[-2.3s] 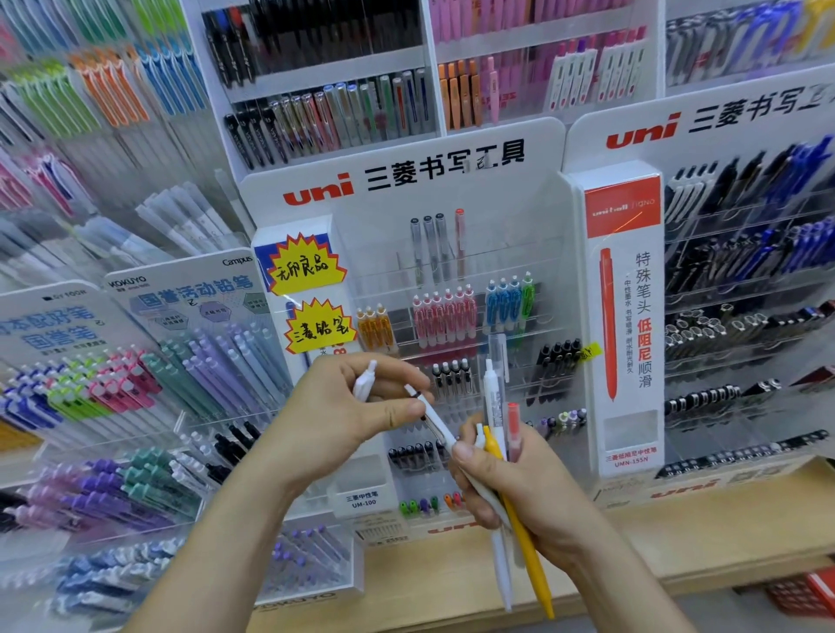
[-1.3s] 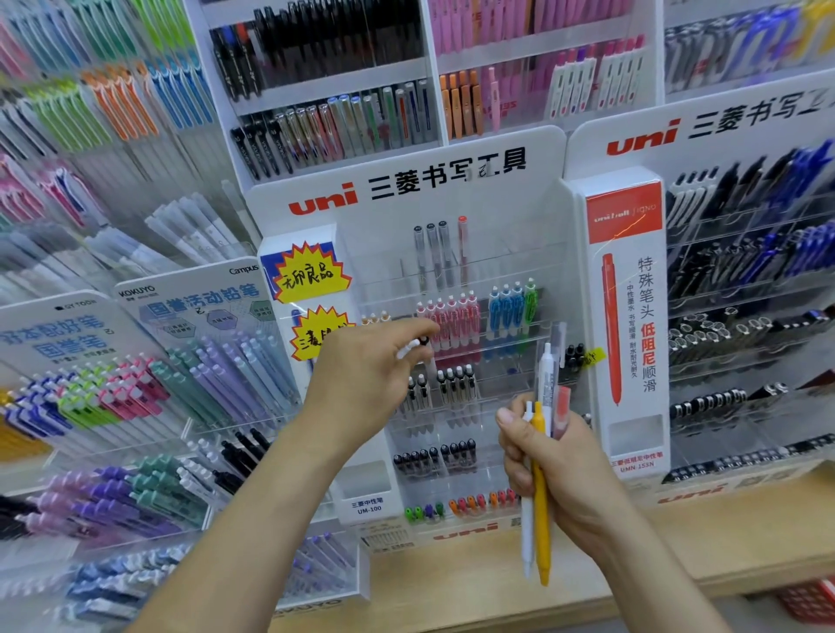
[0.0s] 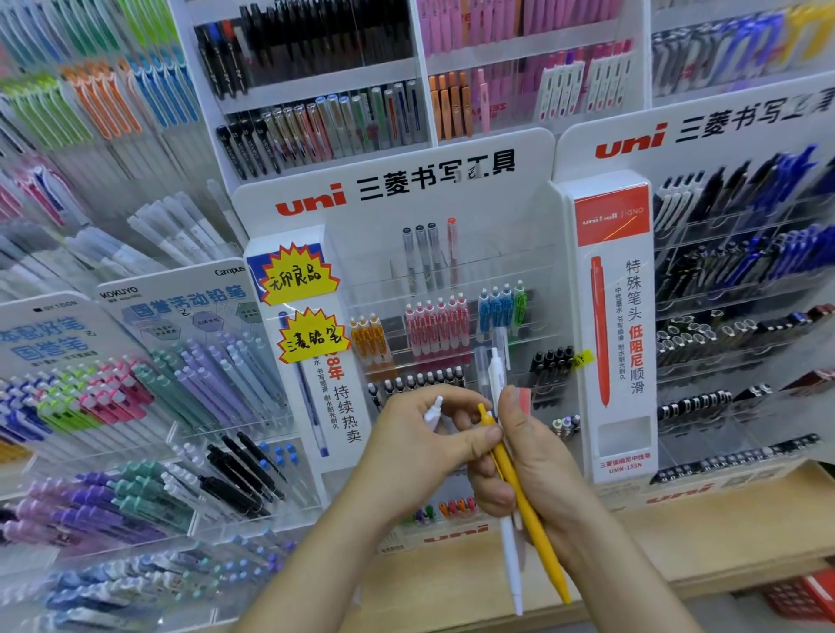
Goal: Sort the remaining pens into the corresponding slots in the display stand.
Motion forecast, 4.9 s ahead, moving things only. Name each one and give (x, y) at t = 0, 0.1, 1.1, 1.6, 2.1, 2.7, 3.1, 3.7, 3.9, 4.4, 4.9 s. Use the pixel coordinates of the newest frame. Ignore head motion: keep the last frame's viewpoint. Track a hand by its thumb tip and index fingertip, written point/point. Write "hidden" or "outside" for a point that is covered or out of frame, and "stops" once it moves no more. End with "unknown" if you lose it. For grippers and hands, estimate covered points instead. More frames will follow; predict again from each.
yellow pen: (523, 504) (521, 496) (375, 539) outside outside outside (23, 425) (37, 427) (42, 426) (7, 431) (7, 426)
white retractable pen: (431, 418) (424, 413) (340, 462) outside outside outside outside outside outside outside outside
white retractable pen: (509, 535) (509, 533) (398, 535) outside outside outside outside outside outside outside outside
white retractable pen: (500, 398) (498, 385) (409, 410) (10, 551) outside outside outside outside outside outside outside
translucent pen with grey cap: (483, 372) (483, 368) (391, 379) hidden hidden hidden hidden hidden hidden hidden outside
translucent pen with grey cap: (502, 352) (502, 350) (420, 368) (19, 496) outside outside outside outside outside outside outside
translucent pen with red cap: (523, 415) (523, 411) (431, 433) (33, 561) outside outside outside outside outside outside outside
left hand: (493, 430)/(488, 408) (486, 419)/(480, 404) (400, 453)/(395, 453) outside outside outside outside outside outside outside outside
right hand: (498, 384)/(465, 442) (490, 386)/(465, 443) (380, 404)/(372, 452) outside outside outside outside outside outside outside outside

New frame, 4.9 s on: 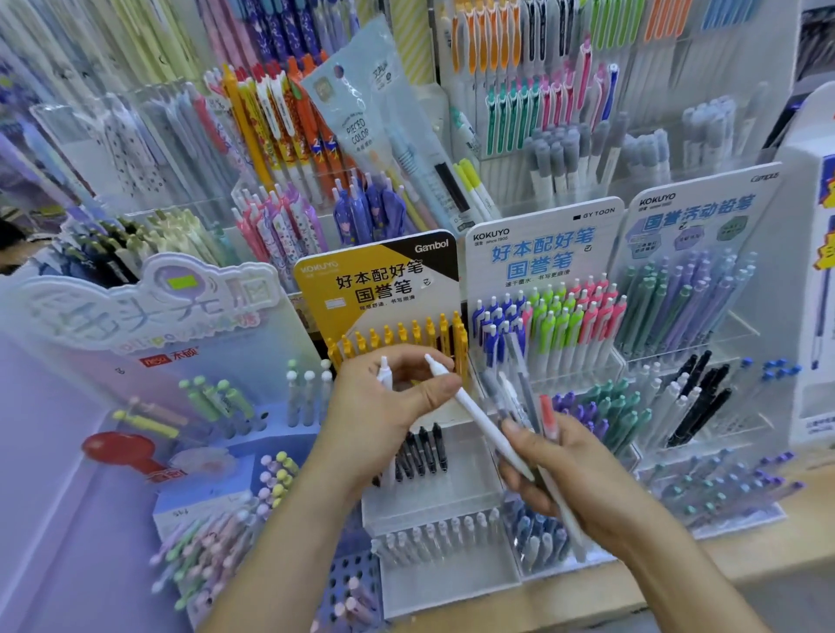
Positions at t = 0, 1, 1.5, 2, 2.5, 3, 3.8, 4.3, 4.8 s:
white retractable pen: (385, 380) (342, 561) (309, 565) (279, 568) (321, 530) (346, 582) (370, 559) (388, 574) (392, 570)
white retractable pen: (480, 418) (377, 568) (362, 573) (375, 563) (353, 583) hidden hidden hidden hidden
white retractable pen: (535, 450) outside outside outside outside outside outside outside outside
translucent pen with grey cap: (511, 405) (534, 595) (495, 605) (463, 596) (435, 612) (412, 606) hidden hidden outside
translucent pen with grey cap: (524, 389) (568, 578) (531, 591) (498, 577) (470, 584) (441, 579) (551, 584) (544, 573) (484, 599)
translucent pen with red cap: (558, 463) outside outside outside outside outside outside outside outside
left hand: (453, 385)/(452, 373) (370, 559)/(373, 545) (370, 572)/(375, 558) (382, 552)/(377, 546) (359, 504)/(358, 518) (323, 496)/(357, 498) (387, 555)/(386, 523) (401, 564)/(394, 563) (410, 557)/(402, 545)
right hand: (505, 422)/(502, 450) (525, 606)/(513, 610) (482, 618)/(475, 622) (452, 603)/(439, 607) (423, 609)/(408, 621) outside (485, 606)/(481, 613) (478, 613)/(478, 621) outside/(419, 617)

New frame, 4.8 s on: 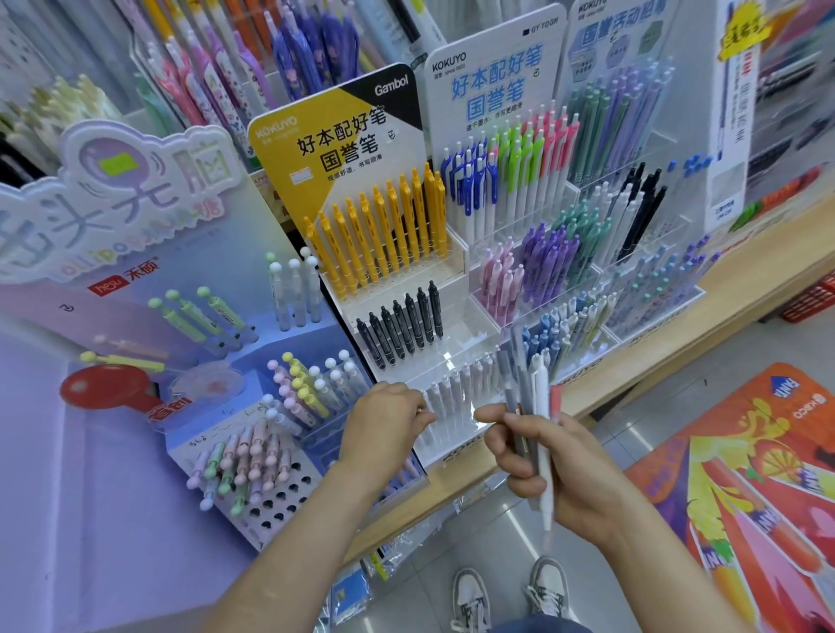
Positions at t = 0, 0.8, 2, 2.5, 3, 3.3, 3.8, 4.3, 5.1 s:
white retractable pen: (544, 446) (521, 452) outside outside outside outside outside outside outside
translucent pen with grey cap: (518, 424) (465, 400) outside outside outside outside outside outside outside
translucent pen with grey cap: (523, 385) (468, 384) outside outside outside outside outside outside hidden
translucent pen with red cap: (555, 418) (529, 423) outside outside outside outside outside outside outside
left hand: (438, 403)/(426, 401) (451, 357)/(448, 340) outside outside outside outside outside outside outside
right hand: (499, 425)/(472, 422) (474, 429)/(443, 426) outside outside outside outside outside outside outside

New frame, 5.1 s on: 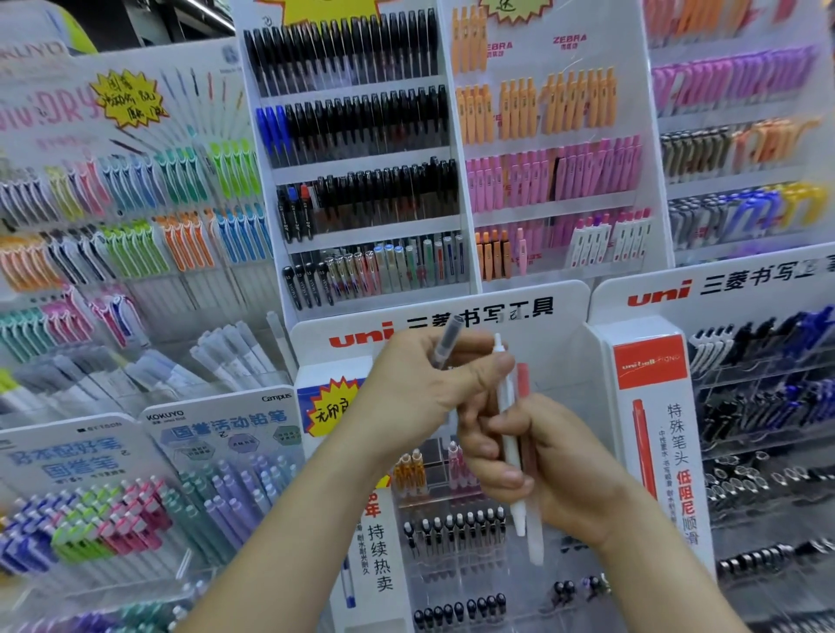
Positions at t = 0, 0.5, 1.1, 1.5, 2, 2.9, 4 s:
white retractable pen: (510, 435) (474, 412) (419, 415) (430, 376) (427, 374) (422, 409) (447, 385)
translucent pen with grey cap: (445, 345) (404, 337) (423, 351) (429, 361) (424, 360) (420, 343) (426, 325)
translucent pen with red cap: (530, 459) (522, 474) (594, 286) (519, 344) (502, 379) (502, 378) (508, 387)
left hand: (507, 362)/(503, 351) (446, 339)/(467, 331) (452, 356)/(428, 378) (445, 364)/(419, 390) (447, 363)/(421, 386) (454, 346)/(446, 354) (466, 335)/(462, 330)
right hand: (482, 428)/(465, 422) (494, 389)/(455, 413) (585, 266)/(571, 287) (506, 344)/(504, 318) (486, 374)/(488, 366) (497, 359)/(487, 341) (504, 369)/(494, 349)

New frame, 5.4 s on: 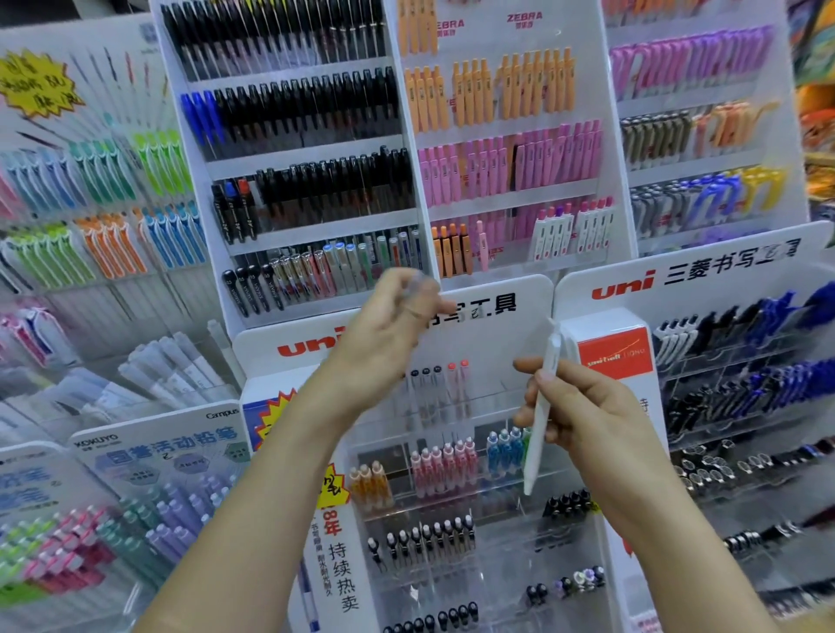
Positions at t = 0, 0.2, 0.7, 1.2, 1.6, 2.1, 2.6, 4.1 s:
white retractable pen: (541, 411) (528, 422) (495, 454) (485, 462) (478, 465) (455, 474) (345, 529) outside
translucent pen with grey cap: (412, 290) (358, 310) (361, 352) (388, 383) (389, 399) (392, 407) (360, 425) hidden
left hand: (428, 279)/(438, 294) (362, 291)/(379, 285) (388, 344)/(381, 316) (399, 370)/(397, 349) (393, 373)/(396, 355) (399, 383)/(392, 371) (295, 415)/(306, 396) outside
right hand: (537, 374)/(511, 364) (520, 383)/(495, 377) (480, 413)/(464, 395) (464, 426)/(450, 400) (461, 430)/(454, 386) (434, 460)/(443, 419) (314, 523)/(315, 487) outside

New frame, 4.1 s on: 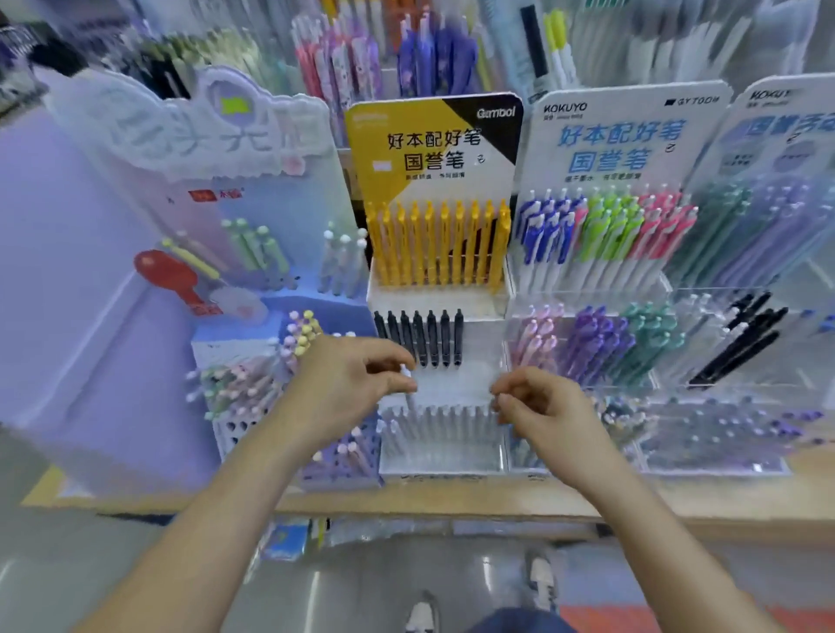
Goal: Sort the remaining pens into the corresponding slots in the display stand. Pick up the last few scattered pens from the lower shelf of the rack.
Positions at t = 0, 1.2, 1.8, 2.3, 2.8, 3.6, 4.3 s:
white retractable pen: (410, 398) (404, 431) hidden hidden hidden hidden hidden
bunch of black, white and yellow pens: hidden hidden hidden hidden (721, 481) (709, 444) (694, 451)
bunch of white, green and yellow pens: hidden hidden hidden hidden (824, 507) (762, 449) (800, 490)
left hand: (414, 379)/(413, 366) (405, 444)/(406, 425) (810, 604)/(825, 614) outside (741, 513)/(710, 487) (740, 435)/(703, 409) (715, 436)/(698, 402)
right hand: (505, 396)/(496, 392) (503, 474)/(497, 457) outside outside (819, 537)/outside (730, 464)/(763, 446) (781, 488)/(787, 487)

